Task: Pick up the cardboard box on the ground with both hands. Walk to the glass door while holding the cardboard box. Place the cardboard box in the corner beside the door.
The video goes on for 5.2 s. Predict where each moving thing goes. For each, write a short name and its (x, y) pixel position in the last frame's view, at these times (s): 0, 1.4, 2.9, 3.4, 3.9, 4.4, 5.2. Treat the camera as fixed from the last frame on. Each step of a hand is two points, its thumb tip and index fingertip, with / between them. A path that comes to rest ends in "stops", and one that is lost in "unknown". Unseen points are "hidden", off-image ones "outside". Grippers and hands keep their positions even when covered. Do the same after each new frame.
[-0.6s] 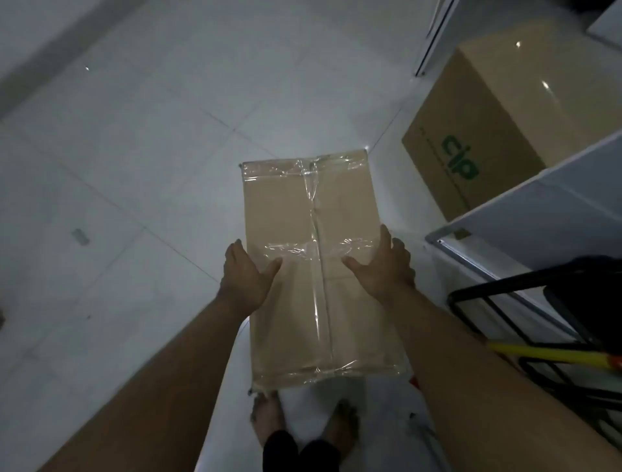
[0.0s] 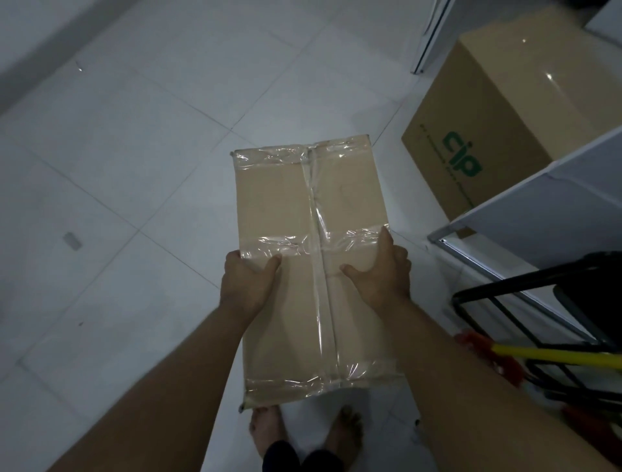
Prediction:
taped brown cardboard box: (318, 268) hidden outside outside outside outside outside

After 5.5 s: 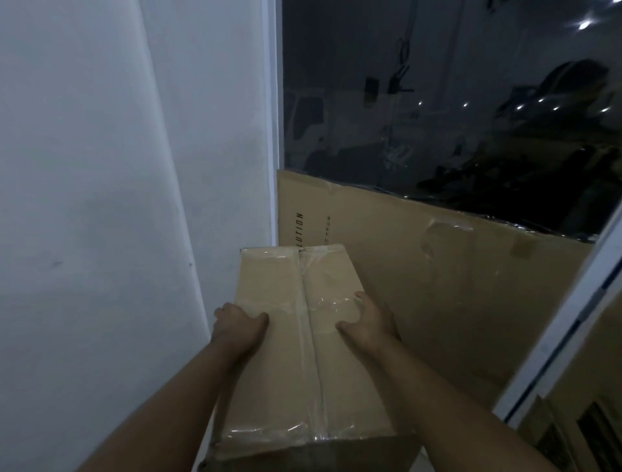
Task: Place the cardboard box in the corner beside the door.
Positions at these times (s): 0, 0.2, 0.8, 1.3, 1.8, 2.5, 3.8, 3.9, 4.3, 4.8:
taped brown cardboard box: (307, 341) (308, 321) (290, 276) (282, 265) (285, 264) (293, 299) (288, 351) (289, 350) (291, 349) (288, 343)
left hand: (267, 315)/(232, 313) (269, 301)/(238, 302) (262, 259)/(240, 269) (257, 251)/(229, 258) (259, 250)/(231, 260) (273, 304)/(259, 316) (278, 360)/(260, 363) (279, 362)/(257, 364) (293, 366)/(274, 355) (290, 361)/(271, 350)
right hand: (337, 324)/(354, 296) (337, 308)/(350, 283) (315, 266)/(327, 251) (300, 253)/(313, 240) (300, 249)/(310, 238) (304, 286)/(312, 280) (300, 337)/(303, 328) (303, 343)/(311, 328) (310, 362)/(328, 349) (308, 354)/(323, 341)

